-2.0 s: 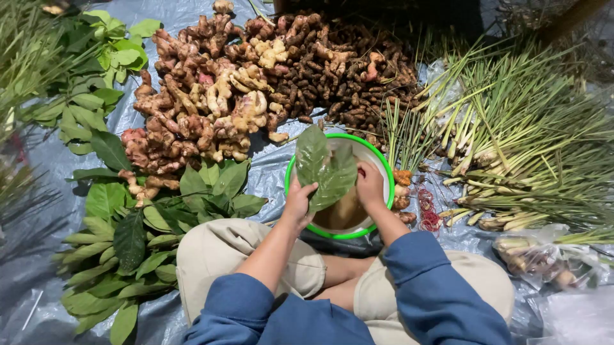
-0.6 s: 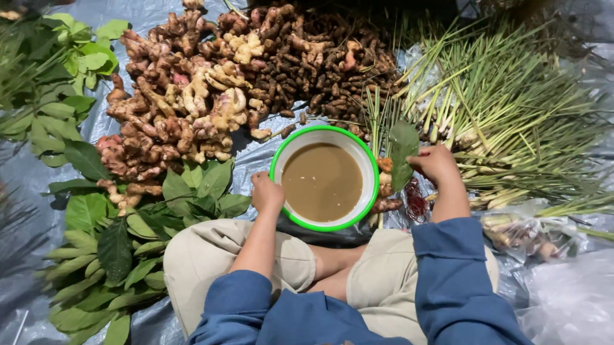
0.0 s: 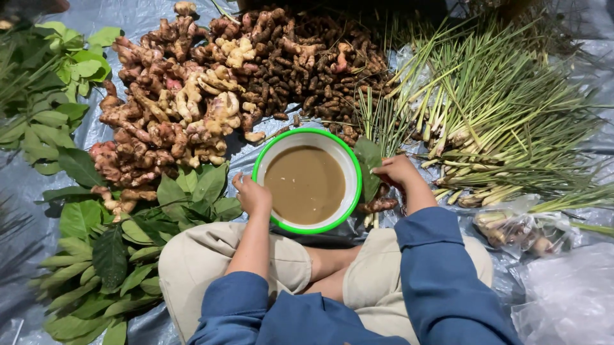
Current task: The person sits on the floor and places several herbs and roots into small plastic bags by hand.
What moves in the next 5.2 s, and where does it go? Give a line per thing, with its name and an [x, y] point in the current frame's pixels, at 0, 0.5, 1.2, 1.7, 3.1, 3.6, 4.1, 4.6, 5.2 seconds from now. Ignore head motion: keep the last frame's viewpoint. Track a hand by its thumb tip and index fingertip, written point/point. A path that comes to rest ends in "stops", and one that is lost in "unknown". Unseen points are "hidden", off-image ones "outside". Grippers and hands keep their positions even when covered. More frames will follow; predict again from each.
dark red cloth: hidden hidden [320, 173] [324, 180] [367, 226] [356, 221] [337, 219] [346, 220] [346, 220]
left hand: [256, 190]/[253, 179] [294, 187]/[306, 168] [325, 201]/[330, 192] [306, 207]/[323, 191] [354, 212]/[348, 205] [324, 194]/[330, 188] [316, 205]/[322, 204] [337, 212]/[347, 205] [341, 209]/[354, 197]
right hand: [367, 173]/[374, 172] [362, 153]/[378, 146] [326, 179]/[316, 175] [325, 184]/[318, 185] [383, 220]/[378, 212] [376, 217]/[370, 218] [359, 226]/[349, 219] [486, 227]/[487, 218] [552, 302]/[588, 314]

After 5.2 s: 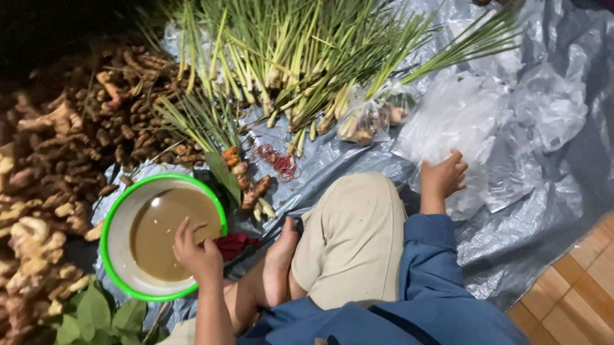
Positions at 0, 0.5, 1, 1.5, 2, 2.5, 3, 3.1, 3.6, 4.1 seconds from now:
small clear plastic bag: hidden [442, 136] [338, 130] [273, 157] [212, 170] [224, 185] [233, 197] [234, 190] [240, 195] [263, 215]
left hand: [207, 244]/[207, 226] [244, 213]/[251, 200] [306, 124]/[299, 112] [266, 154]/[259, 168] [235, 192]/[212, 204] [217, 207]/[195, 204] [220, 221]/[213, 206] [197, 221]/[186, 201] [215, 223]/[230, 219] [259, 248]/[239, 227]
right hand: [427, 162]/[451, 152] [413, 151]/[420, 135] [352, 167]/[341, 175] [297, 187]/[306, 174] [265, 176]/[247, 136] [250, 189]/[241, 188] [260, 177]/[247, 164] [264, 173]/[253, 162] [270, 171]/[264, 161] [270, 178]/[267, 174]

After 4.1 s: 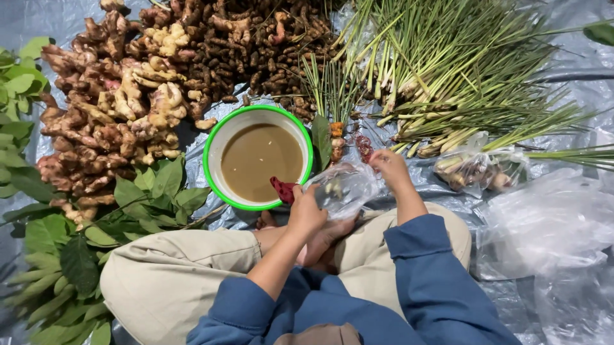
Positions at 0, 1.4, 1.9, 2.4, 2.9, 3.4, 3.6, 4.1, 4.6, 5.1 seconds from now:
small bunch of green leaves: [321, 140] [321, 140] [321, 140] [321, 140] [321, 140] [321, 140] [321, 140] [315, 138] [316, 165] [316, 163]
small clear plastic bag: [343, 189] [345, 191] [344, 191] [336, 191] [334, 189] [337, 191] [338, 193] [337, 197] [335, 208] [334, 207]
reddish-brown galangal root: [338, 150] [354, 144] [335, 187] [339, 197] [335, 201] [339, 198] [339, 197] [338, 197] [331, 202] [331, 202]
right hand: [368, 164]/[367, 159] [367, 143]/[374, 133] [348, 177]/[348, 164] [342, 194]/[342, 183] [341, 205]/[343, 200] [339, 156]/[341, 158] [335, 158]/[330, 152] [327, 160]/[321, 159] [309, 181]/[314, 180] [312, 176]/[316, 174]

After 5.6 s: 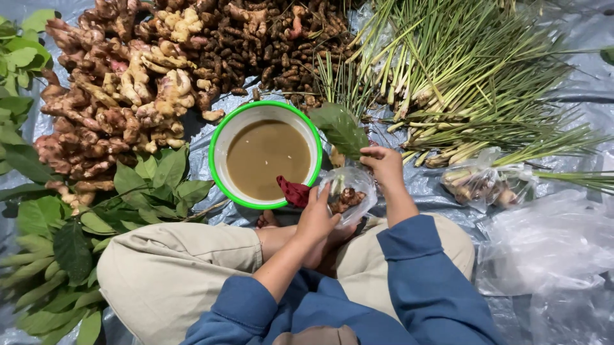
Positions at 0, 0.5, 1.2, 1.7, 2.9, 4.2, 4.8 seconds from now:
small bunch of green leaves: [340, 129] [339, 171] [345, 205] [338, 208] hidden [341, 208] [339, 205]
reddish-brown galangal root: [347, 199] [341, 204] [345, 191] [341, 188] [335, 193] [338, 193] [335, 189]
left hand: [340, 217]/[328, 185] [333, 207]/[318, 176] [336, 214]/[324, 179] [328, 204]/[315, 175] [326, 214]/[323, 181] [327, 224]/[324, 189] [324, 217]/[318, 182]
right hand: [360, 161]/[363, 149] [349, 198]/[345, 183] [367, 197]/[359, 196] [370, 199]/[356, 194] [339, 216]/[335, 210] [356, 159]/[354, 152] [345, 144]/[345, 135]

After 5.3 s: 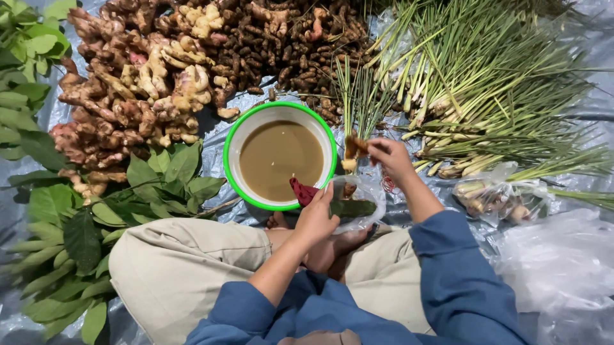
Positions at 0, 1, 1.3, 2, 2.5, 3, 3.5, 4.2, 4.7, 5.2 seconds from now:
reddish-brown galangal root: [347, 193] [350, 195] [349, 194] [357, 204] stops
orange turmeric piece: [355, 147] [344, 212] [341, 212] [347, 216] [346, 215] [346, 215] [346, 215] [347, 214] hidden hidden
pale yellow ginger piece: [349, 164] [349, 164] [349, 164] [349, 164] [350, 161] [356, 161] [355, 192] [345, 199] hidden hidden
small bunch of lemongrass stalks: [359, 108] [359, 108] [359, 108] [359, 108] [359, 108] [359, 108] [359, 108] [359, 108] [360, 113] [375, 106]
left hand: [337, 217]/[332, 181] [336, 216]/[330, 179] [337, 219]/[333, 182] [338, 222]/[335, 185] [338, 221]/[333, 184] [337, 220]/[332, 184] [334, 216]/[327, 179] [339, 220]/[340, 196] [343, 227]/[348, 210] [343, 228]/[344, 215]
right hand: [369, 149]/[366, 143] [345, 219]/[346, 211] [344, 206]/[343, 205] [365, 168]/[357, 146] [356, 168]/[357, 154] [361, 169]/[366, 158] [361, 196]/[358, 180] [361, 175]/[361, 182] [341, 167]/[360, 164] [347, 164]/[361, 164]

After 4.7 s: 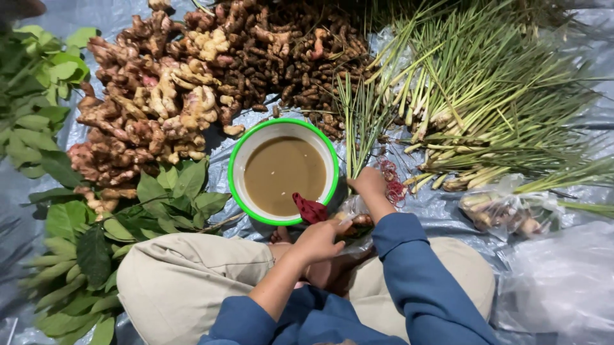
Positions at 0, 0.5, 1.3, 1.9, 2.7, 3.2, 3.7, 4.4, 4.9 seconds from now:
small bunch of lemongrass stalks: [359, 131] [374, 125] [377, 117] [442, 117] [443, 116] [426, 119] [418, 105] [273, 125] [284, 122]
left hand: [345, 243]/[350, 227] [345, 245]/[347, 231] [345, 245]/[347, 232] [322, 174]/[318, 152] [345, 172]/[346, 156] [345, 173]/[345, 156] [371, 184]/[371, 183] [349, 162]/[344, 160] [369, 179]/[354, 177]
right hand: [344, 183]/[363, 180] [350, 180]/[364, 180] [353, 174]/[364, 171] [387, 143]/[393, 142] [368, 158]/[375, 156] [374, 156]/[369, 160] [370, 159]/[362, 167] [406, 169]/[374, 153] [406, 169]/[380, 151]

